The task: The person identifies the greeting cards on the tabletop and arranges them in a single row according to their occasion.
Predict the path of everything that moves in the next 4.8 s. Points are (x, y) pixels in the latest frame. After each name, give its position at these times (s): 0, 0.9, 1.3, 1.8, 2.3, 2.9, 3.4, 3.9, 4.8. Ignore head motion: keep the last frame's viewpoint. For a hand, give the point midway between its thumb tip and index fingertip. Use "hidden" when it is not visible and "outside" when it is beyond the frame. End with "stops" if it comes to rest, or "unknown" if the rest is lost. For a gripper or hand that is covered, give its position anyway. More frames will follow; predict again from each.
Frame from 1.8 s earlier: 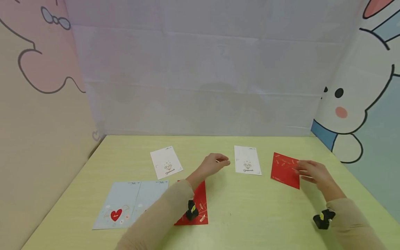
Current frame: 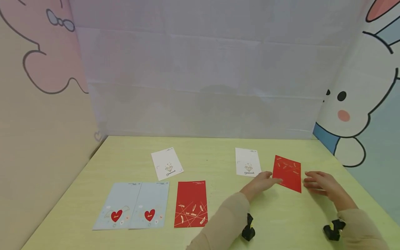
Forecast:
red card with gold pattern: (287, 174) (287, 174) (285, 177) (284, 179) (286, 177) (279, 179) (272, 180) (262, 183) (241, 189)
left hand: (276, 177) (276, 178) (273, 180) (275, 183) (274, 181) (266, 178) (257, 178) (248, 181) (226, 189)
right hand: (307, 173) (306, 175) (302, 180) (300, 181) (297, 179) (291, 178) (285, 177) (275, 178) (255, 184)

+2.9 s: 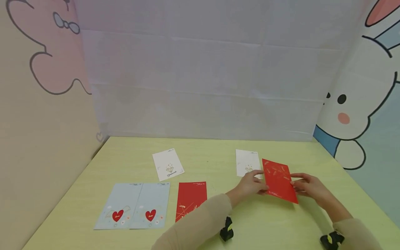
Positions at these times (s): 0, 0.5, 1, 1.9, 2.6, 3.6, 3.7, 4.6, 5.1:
red card with gold pattern: (279, 181) (272, 181) (262, 184) (242, 190) (228, 198) (223, 203) stops
left hand: (267, 179) (258, 179) (248, 182) (227, 190) (213, 199) (208, 204) (208, 204) (209, 203) (198, 188)
right hand: (291, 179) (285, 179) (275, 180) (255, 185) (240, 191) (235, 196) (234, 196) (236, 196) (244, 182)

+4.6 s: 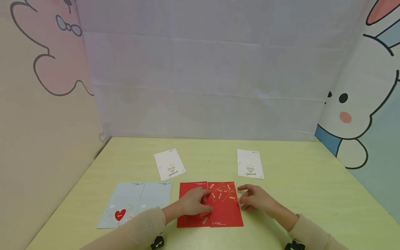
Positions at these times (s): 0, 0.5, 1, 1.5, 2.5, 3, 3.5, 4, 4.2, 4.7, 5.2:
left hand: (210, 202) (200, 188) (170, 167) (159, 164) (156, 163) (158, 163) (158, 163) (162, 161) stops
right hand: (237, 195) (245, 181) (248, 172) (235, 162) (203, 159) (191, 159) (184, 161) stops

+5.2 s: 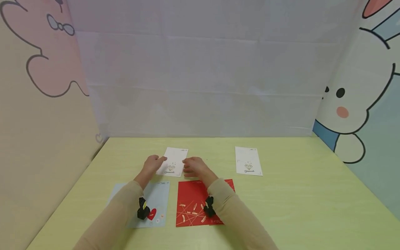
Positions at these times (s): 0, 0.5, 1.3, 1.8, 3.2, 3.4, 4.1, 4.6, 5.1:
white card with diamond drawing: (174, 162) (174, 162) (175, 163) (175, 162) (198, 156) (202, 157) (221, 165) (235, 170) (252, 177)
left hand: (160, 158) (161, 157) (161, 158) (162, 157) (186, 157) (189, 157) (206, 163) (221, 166) (236, 173)
right hand: (182, 161) (184, 160) (184, 160) (183, 160) (208, 153) (213, 154) (232, 162) (247, 167) (264, 172)

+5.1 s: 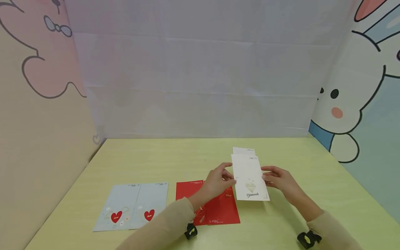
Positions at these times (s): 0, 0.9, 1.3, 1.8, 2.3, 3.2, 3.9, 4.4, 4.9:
white card with diamond drawing: (249, 177) (260, 193) (260, 198) (260, 200) stops
left hand: (234, 173) (243, 196) (243, 200) (243, 203) (242, 203) (235, 178) (230, 162) (231, 160) (234, 162)
right hand: (261, 171) (270, 183) (269, 187) (270, 191) (269, 195) (280, 170) (276, 159) (269, 158) (264, 160)

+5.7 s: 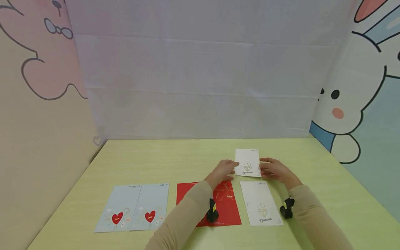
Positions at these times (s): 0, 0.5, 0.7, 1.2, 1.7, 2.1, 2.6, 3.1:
white card with diamond drawing: (248, 162) (246, 160) (247, 160) (254, 160) (272, 168) (285, 178) (294, 193) (293, 201)
left hand: (236, 164) (235, 164) (236, 164) (242, 164) (259, 170) (270, 179) (278, 201) (276, 212)
right hand: (259, 163) (258, 162) (260, 162) (267, 163) (282, 161) (294, 168) (303, 182) unknown

